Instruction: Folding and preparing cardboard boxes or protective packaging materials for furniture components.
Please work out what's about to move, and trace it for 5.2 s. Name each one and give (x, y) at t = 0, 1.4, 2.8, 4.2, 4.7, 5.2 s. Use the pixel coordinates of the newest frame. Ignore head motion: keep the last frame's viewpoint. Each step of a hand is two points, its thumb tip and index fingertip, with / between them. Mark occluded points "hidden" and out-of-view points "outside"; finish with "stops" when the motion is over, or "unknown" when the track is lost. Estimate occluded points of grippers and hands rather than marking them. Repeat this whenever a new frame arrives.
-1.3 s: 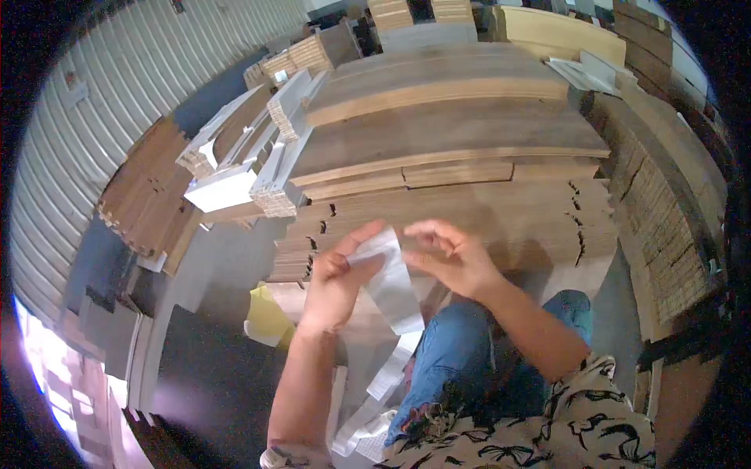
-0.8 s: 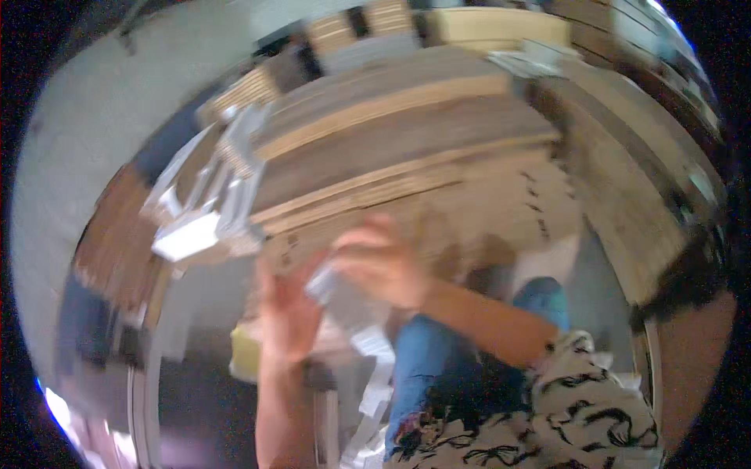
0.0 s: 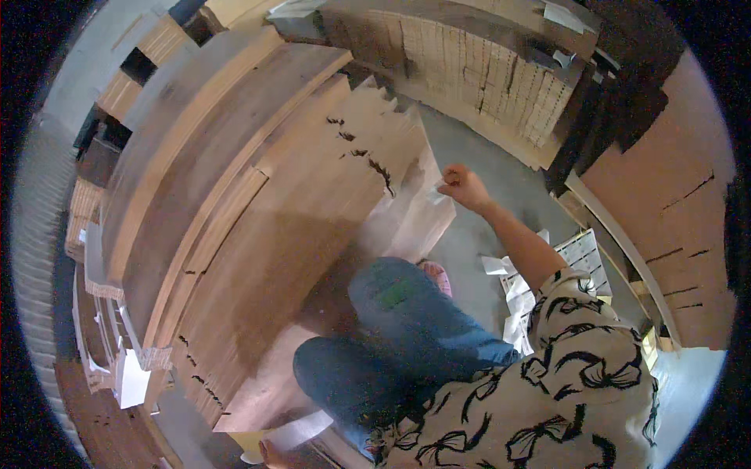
long white label backing strip: (296, 430) (302, 448) outside (291, 388) (307, 372) (302, 380)
small white label: (438, 193) (420, 175) hidden hidden hidden hidden
small white label: hidden hidden hidden hidden (288, 308) (412, 183)
thin brown wooden panel: (340, 299) (360, 304) (357, 365) (391, 340) stops
left hand: (247, 416)/(243, 410) (276, 443)/(270, 443) unknown
right hand: (441, 192)/(446, 179) (424, 153)/(431, 151) (343, 409)/(339, 394) (287, 353)/(281, 343) (317, 288)/(318, 283) (425, 179)/(429, 173)

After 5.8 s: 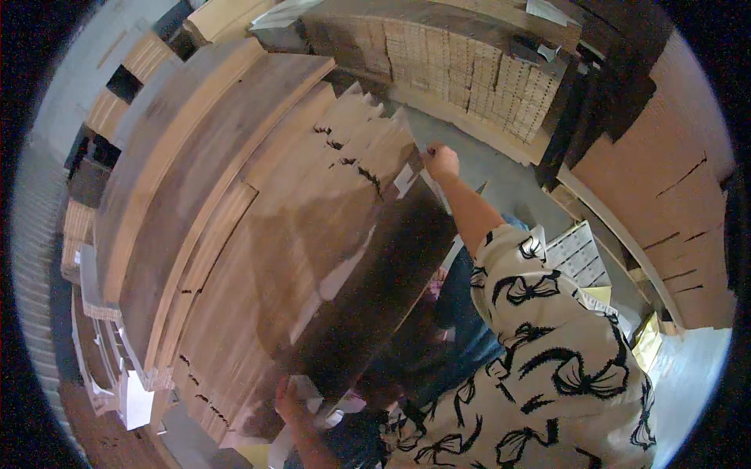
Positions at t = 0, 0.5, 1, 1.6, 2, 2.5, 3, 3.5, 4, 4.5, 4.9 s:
long white label backing strip: (305, 393) (284, 411) (255, 440) (237, 381) (256, 364) (277, 380) (309, 366) (314, 378) (308, 391) (269, 400) (224, 361)
small white label: hidden hidden hidden hidden hidden hidden (343, 245) (403, 183) (418, 184) (418, 184) hidden
thin brown wooden panel: (350, 293) (356, 284) (352, 292) (371, 347) (342, 382) (342, 382) (342, 382) (342, 382) hidden hidden hidden
thin brown wooden panel: hidden hidden hidden (282, 390) (282, 390) (282, 390) (282, 390) (282, 390) (348, 290) (363, 303) (339, 381)
left hand: (295, 384)/(289, 374) (262, 408)/(250, 399) (224, 460)/(211, 445) (199, 357)/(171, 330) (223, 348)/(208, 327) (264, 357)/(253, 334) (285, 337)/(285, 331) (289, 353)/(290, 347) (284, 378)/(276, 365) (262, 397)/(229, 374) (185, 332)/(172, 292)
right hand: (415, 159)/(427, 155) (408, 155)/(420, 154) (417, 155)/(425, 152) (419, 270)/(418, 257) (262, 352)/(252, 346) (267, 344)/(261, 335) (369, 226)/(366, 218) (407, 180)/(412, 171) (412, 155)/(421, 153) (434, 163)/(438, 159) (332, 230)/(326, 209)

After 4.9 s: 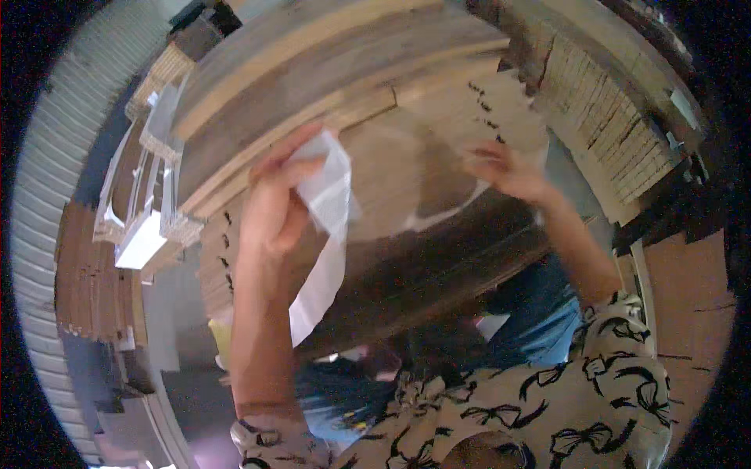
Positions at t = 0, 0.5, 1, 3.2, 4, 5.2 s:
long white label backing strip: (333, 217) (347, 267) (366, 264) (354, 267) (371, 288) (354, 295)
small white label: hidden hidden hidden hidden (432, 216) (546, 167)
thin brown wooden panel: hidden hidden hidden (408, 282) (408, 282) (427, 236)
left hand: (318, 166)/(319, 129) (326, 233)/(324, 207) (352, 219)/(364, 219) (330, 230)/(322, 202) (343, 240)/(359, 241) (335, 277)/(339, 273)
right hand: (471, 170)/(469, 152) (347, 240)/(349, 235) (378, 232)/(378, 223) (362, 256)/(362, 257) (411, 226)/(414, 219) (541, 147)/(546, 152)

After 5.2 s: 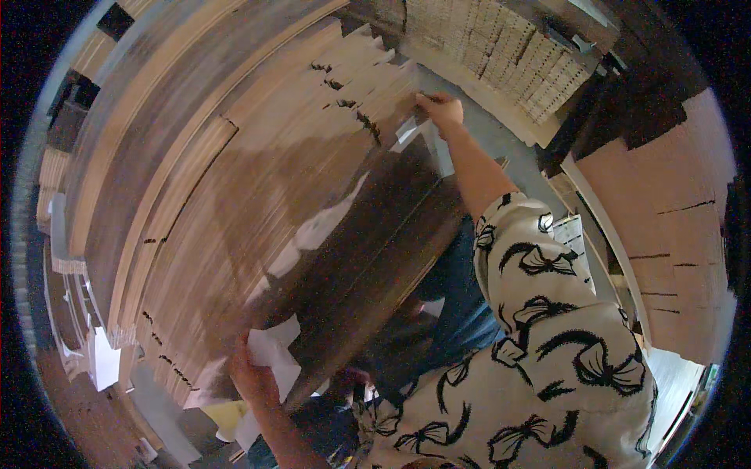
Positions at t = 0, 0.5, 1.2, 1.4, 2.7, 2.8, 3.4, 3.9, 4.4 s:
long white label backing strip: (275, 352) (214, 396) (248, 361) (253, 373) (276, 356) (274, 357) (228, 380) (243, 345) (261, 355)
thin brown wooden panel: (329, 240) (339, 250) (315, 362) hidden hidden hidden hidden hidden hidden
thin brown wooden panel: hidden hidden (255, 373) (255, 373) (255, 373) (318, 252) (321, 254) (325, 356) hidden
left hand: (247, 345)/(251, 336) (189, 408)/(157, 384) (214, 360)/(197, 334) (236, 355)/(226, 333) (234, 338)/(250, 332) (233, 340)/(250, 333) (197, 388)/(188, 367) (220, 330)/(195, 306) (247, 339)/(239, 319)
right hand: (417, 98)/(426, 100) (441, 106)/(446, 107) (250, 350)/(259, 344) (241, 344)/(232, 333) (417, 119)/(429, 115) (426, 104)/(438, 103) (424, 112)/(430, 117) (287, 308)/(270, 294) (260, 328)/(257, 316)

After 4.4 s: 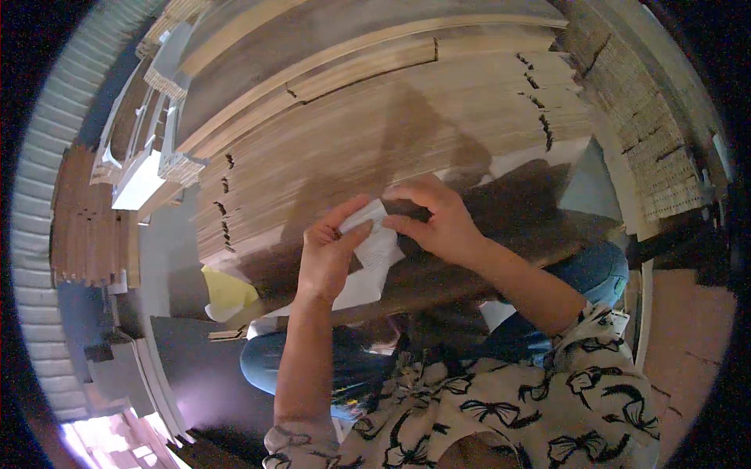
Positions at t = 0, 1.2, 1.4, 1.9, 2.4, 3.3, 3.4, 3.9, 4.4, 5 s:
long white label backing strip: (371, 249) (362, 248) (368, 245) (357, 245) (373, 195) (367, 266) (373, 268) (384, 242) (404, 240) (392, 250)
thin brown wooden panel: (411, 246) (411, 246) (529, 183) (487, 195) (433, 274) hidden hidden hidden hidden hidden
left hand: (370, 225)/(370, 203) (350, 220)/(361, 221) (349, 218)/(359, 219) (331, 232)/(330, 219) (369, 192)/(350, 144) (371, 234)/(369, 211) (369, 229)/(369, 214) (347, 197)/(388, 210) (372, 191)/(414, 206) (348, 199)/(400, 206)
right hand: (391, 223)/(396, 211) (571, 151)/(579, 150) (583, 142)/(590, 147) (590, 142)/(589, 152) (453, 208)/(442, 179) (382, 232)/(382, 220) (383, 236)/(384, 221) (409, 234)/(411, 223) (422, 235)/(420, 214) (404, 243)/(405, 230)

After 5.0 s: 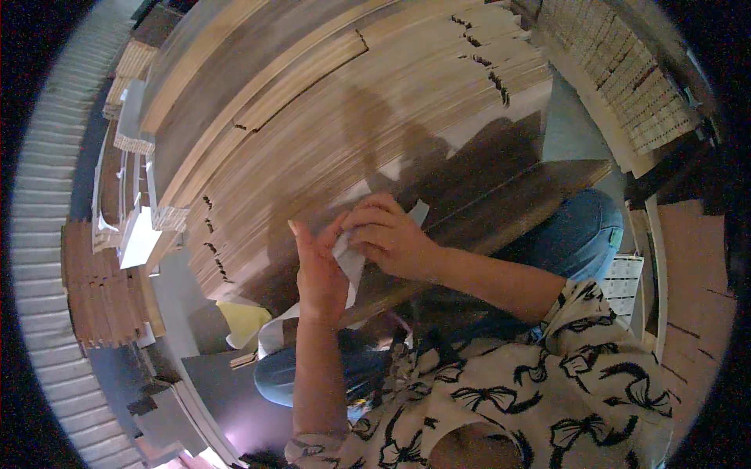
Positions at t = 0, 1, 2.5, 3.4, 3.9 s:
long white label backing strip: (350, 260) (353, 255) (324, 262) (280, 249) (304, 287)
thin brown wooden panel: (422, 217) (422, 217) (425, 182) (383, 284) hidden
left hand: (295, 224)/(351, 213) (307, 224)/(367, 219) (285, 246)/(307, 240) (266, 254)/(241, 208) (279, 282)/(270, 256)
right hand: (360, 250)/(355, 239) (376, 249)/(374, 239) (543, 82)/(547, 88) (409, 207)/(394, 183) (319, 292)/(317, 282)

